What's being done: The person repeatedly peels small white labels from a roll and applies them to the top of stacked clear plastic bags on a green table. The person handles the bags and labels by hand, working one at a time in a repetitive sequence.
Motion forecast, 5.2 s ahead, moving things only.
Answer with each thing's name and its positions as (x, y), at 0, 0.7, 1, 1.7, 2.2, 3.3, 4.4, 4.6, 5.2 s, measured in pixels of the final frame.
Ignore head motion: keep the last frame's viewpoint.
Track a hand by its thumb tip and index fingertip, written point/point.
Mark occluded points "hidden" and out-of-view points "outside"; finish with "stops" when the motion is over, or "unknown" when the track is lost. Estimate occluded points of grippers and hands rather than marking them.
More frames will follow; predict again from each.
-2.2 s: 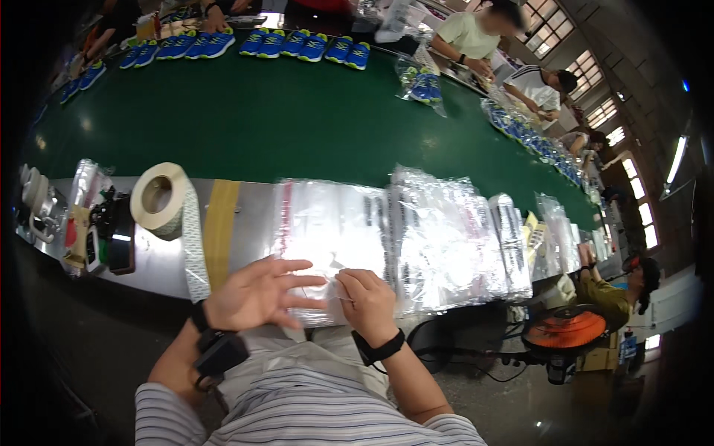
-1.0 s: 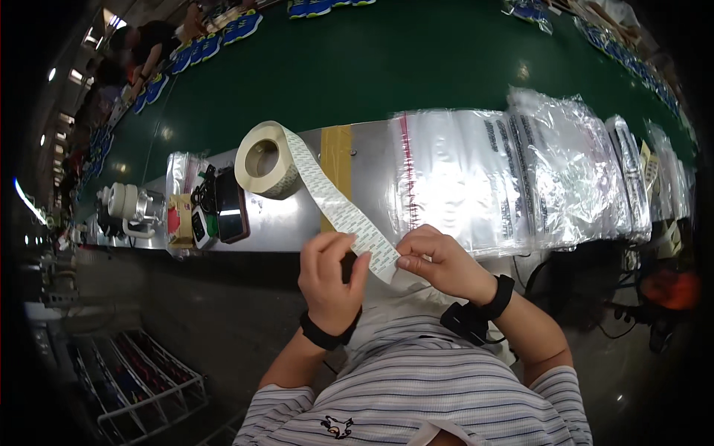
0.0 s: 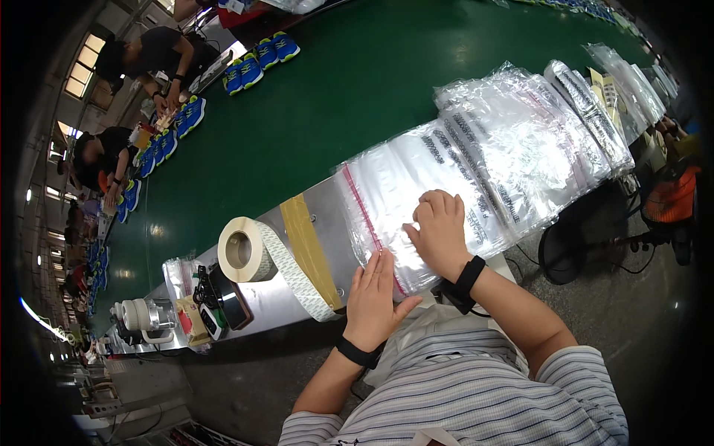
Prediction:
roll of white labels with trailing strip: (248, 250) (248, 250) (248, 250) (248, 250) (232, 258) (249, 253) stops
clear plastic bag: (418, 201) (422, 196) (438, 196) (520, 151) (508, 150) (508, 150) (508, 150) hidden hidden
clear plastic bag: hidden hidden hidden (417, 207) (417, 207) (414, 200) (416, 207) (509, 164) (519, 147)
small white label: (372, 248) (429, 201) (430, 205) (527, 157) hidden hidden hidden hidden hidden
left hand: (421, 299)/(388, 255) (414, 196)/(429, 195) (429, 187)/(431, 184) (333, 326)/(325, 314) (363, 304)/(371, 300) (406, 293)/(386, 259) (334, 257)/(392, 255) (315, 315)/(333, 317) (368, 305)/(378, 296)
right hand: (405, 231)/(418, 212) (443, 207)/(443, 210) (441, 212)/(443, 207) (586, 180)/(592, 186) (372, 295)/(373, 292) (398, 232)/(409, 218) (437, 255)/(432, 236) (497, 181)/(496, 185) (387, 301)/(386, 296)

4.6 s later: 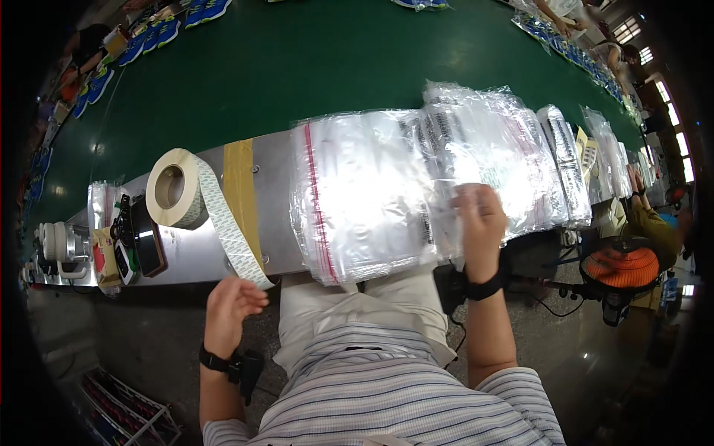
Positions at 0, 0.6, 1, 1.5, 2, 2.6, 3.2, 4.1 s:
clear plastic bag: (480, 178) (492, 166) (492, 166) (492, 166) (492, 166) (492, 166) (492, 166) hidden
clear plastic bag: (359, 195) (359, 195) (359, 195) (359, 195) (359, 195) (366, 186) (376, 182) (488, 166)
small white label: hidden hidden hidden (320, 301) (291, 259) (349, 273) (401, 179) (495, 175)
left hand: (233, 279)/(252, 285) (294, 282)/(306, 273) (197, 203)/(218, 198) (322, 309)/(318, 287) (272, 260)/(280, 245) (335, 267)/(328, 227) (393, 158)/(409, 172) (294, 290)/(299, 289)
right hand: (464, 191)/(461, 194) (318, 283)/(316, 276) (348, 276)/(352, 284) (332, 298)/(327, 293) (351, 288)/(363, 273) (421, 209)/(426, 208) (385, 239)/(397, 208) (540, 215)/(561, 208)

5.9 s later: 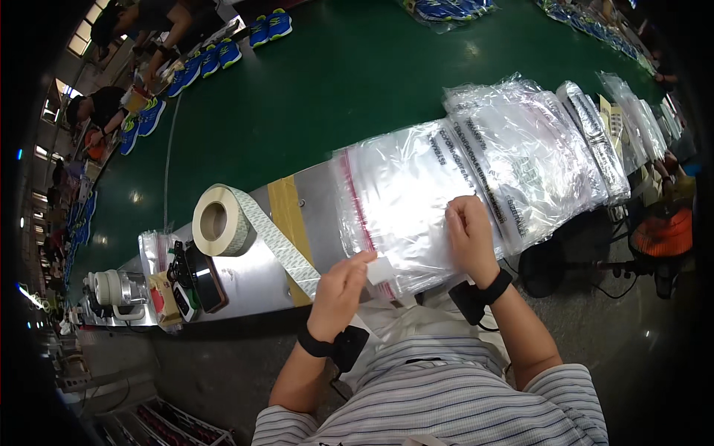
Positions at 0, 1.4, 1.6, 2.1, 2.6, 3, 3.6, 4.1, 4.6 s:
roll of white labels with trailing strip: (222, 221) (222, 221) (222, 221) (222, 221) (222, 226) (218, 225) (220, 220) (225, 241) (226, 239)
clear plastic bag: (411, 206) (525, 162) (521, 162) (537, 161) stops
small white label: (379, 271) (521, 169) (521, 171) (520, 176) (520, 176) hidden hidden hidden hidden
left hand: (367, 266)/(373, 251) (348, 257)/(358, 241) (356, 264)/(369, 257) (375, 248)/(377, 254) (326, 320)/(341, 321) (344, 310)/(354, 299) (253, 217)/(271, 211) (362, 316)/(361, 307) (299, 294)/(308, 299)
right hand: (446, 214)/(451, 213) (581, 192)/(571, 190) (554, 188)/(548, 191) (425, 222)/(428, 231) (586, 215)/(598, 207) (386, 300)/(385, 291) (393, 305)/(396, 303) (369, 307)/(374, 295) (366, 307)/(375, 293)

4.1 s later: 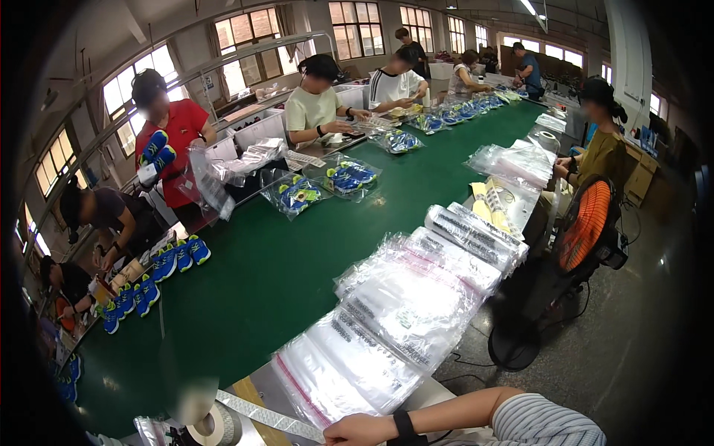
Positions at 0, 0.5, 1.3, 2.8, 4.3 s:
clear plastic bag: (340, 374) (340, 374) (333, 373) (403, 306) (403, 306)
left hand: outside outside (331, 434)/(331, 424) outside (323, 434)/(323, 429)
right hand: outside/(336, 442) outside/(338, 441) (345, 373)/(347, 371) (456, 313)/(460, 297) (325, 429)/(333, 426)

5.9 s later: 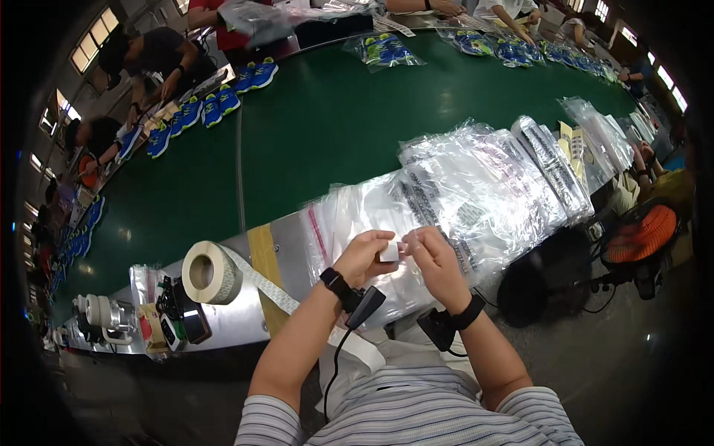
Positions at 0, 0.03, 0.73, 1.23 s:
clear plastic bag: (374, 240) (374, 237) (462, 197) (389, 242)
small white label: (389, 252) (392, 245) (460, 204) hidden
left hand: (383, 235)/(394, 238) (385, 234)/(396, 238) (328, 277)/(334, 265) outside
right hand: (410, 247)/(408, 244) (403, 251)/(401, 242) (513, 202)/(507, 204) (382, 336)/(383, 324)

